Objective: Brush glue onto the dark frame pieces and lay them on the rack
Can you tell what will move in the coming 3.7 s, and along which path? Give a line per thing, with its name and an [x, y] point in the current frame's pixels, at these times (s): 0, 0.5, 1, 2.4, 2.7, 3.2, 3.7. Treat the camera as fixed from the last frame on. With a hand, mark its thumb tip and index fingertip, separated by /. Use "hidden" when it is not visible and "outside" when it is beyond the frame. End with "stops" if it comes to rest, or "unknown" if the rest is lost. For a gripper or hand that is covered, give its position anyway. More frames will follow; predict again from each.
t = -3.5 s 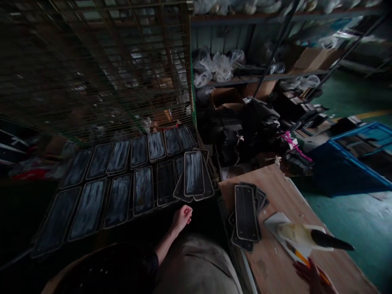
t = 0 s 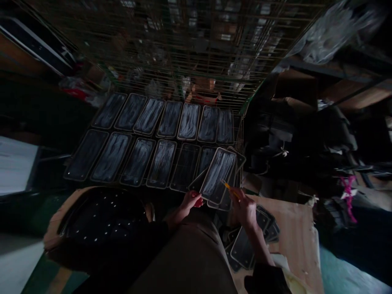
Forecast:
yellow-handled glue brush: [230, 189] [219, 211] [221, 194] [217, 180] [220, 179] [228, 154] [213, 183]
right hand: [233, 194]/[231, 190] [222, 215]/[220, 210] [221, 200]/[221, 197] [219, 182]/[219, 181] [221, 182]/[221, 180] [228, 158]/[227, 156] [215, 190]/[212, 186]

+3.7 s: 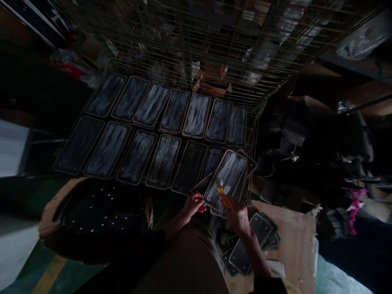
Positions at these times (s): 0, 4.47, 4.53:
yellow-handled glue brush: [223, 195] [247, 175] [248, 171]
dark rectangular frame piece: [227, 180] [134, 156] [134, 156]
right hand: [224, 203]/[221, 198] [250, 183]/[248, 178] [251, 180]/[249, 175]

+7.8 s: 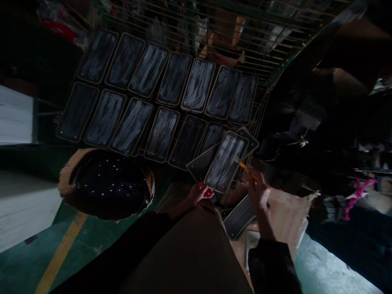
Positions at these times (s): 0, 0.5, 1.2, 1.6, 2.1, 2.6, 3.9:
yellow-handled glue brush: [246, 168] [232, 194] [230, 196] [246, 176] [245, 179] [241, 144] [239, 183]
right hand: [248, 177]/[246, 172] [238, 201]/[234, 197] [235, 201]/[232, 198] [252, 179]/[250, 176] [251, 180]/[248, 179] [246, 150]/[243, 146] [245, 183]/[242, 181]

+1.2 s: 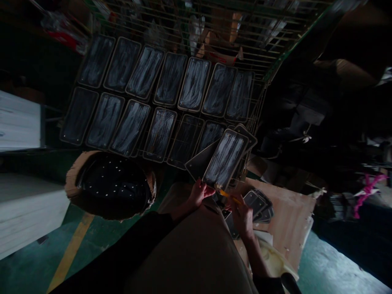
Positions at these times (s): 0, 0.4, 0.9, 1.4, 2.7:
yellow-handled glue brush: [227, 194] [243, 173] [241, 176] [237, 141] [236, 180]
right hand: [232, 199]/[229, 196] [249, 176]/[246, 174] [247, 177]/[244, 176] [242, 146]/[239, 143] [241, 180]/[239, 178]

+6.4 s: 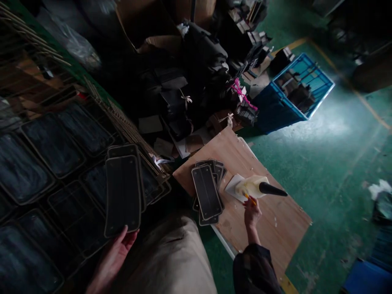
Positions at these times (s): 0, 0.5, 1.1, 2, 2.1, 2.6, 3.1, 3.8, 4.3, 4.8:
yellow-handled glue brush: [251, 199] [248, 198] [251, 201] [218, 189] [213, 187] [98, 190] [91, 171] [98, 177] [94, 243] [91, 183]
dark rectangular frame piece: [123, 196] [123, 193] [123, 193] [125, 194] [125, 193] [122, 194] [121, 192] [122, 189] stops
left hand: [130, 230]/[131, 227] [129, 229]/[133, 226] [125, 229]/[128, 227] [117, 228]/[116, 232] [113, 229]/[112, 235] [94, 232]/[102, 236] [92, 231]/[102, 233] [96, 228]/[104, 232] [92, 230]/[103, 232] [91, 232]/[103, 234]

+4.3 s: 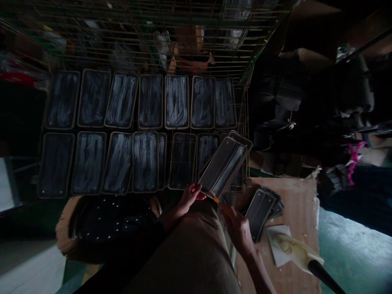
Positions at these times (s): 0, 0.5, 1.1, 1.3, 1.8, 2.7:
yellow-handled glue brush: [219, 203] [234, 160] [231, 166] [239, 152] [212, 184] [228, 190]
right hand: [226, 211]/[221, 204] [234, 169]/[232, 164] [237, 173]/[234, 167] [241, 158]/[239, 153] [216, 194]/[211, 188] [236, 194]/[234, 191]

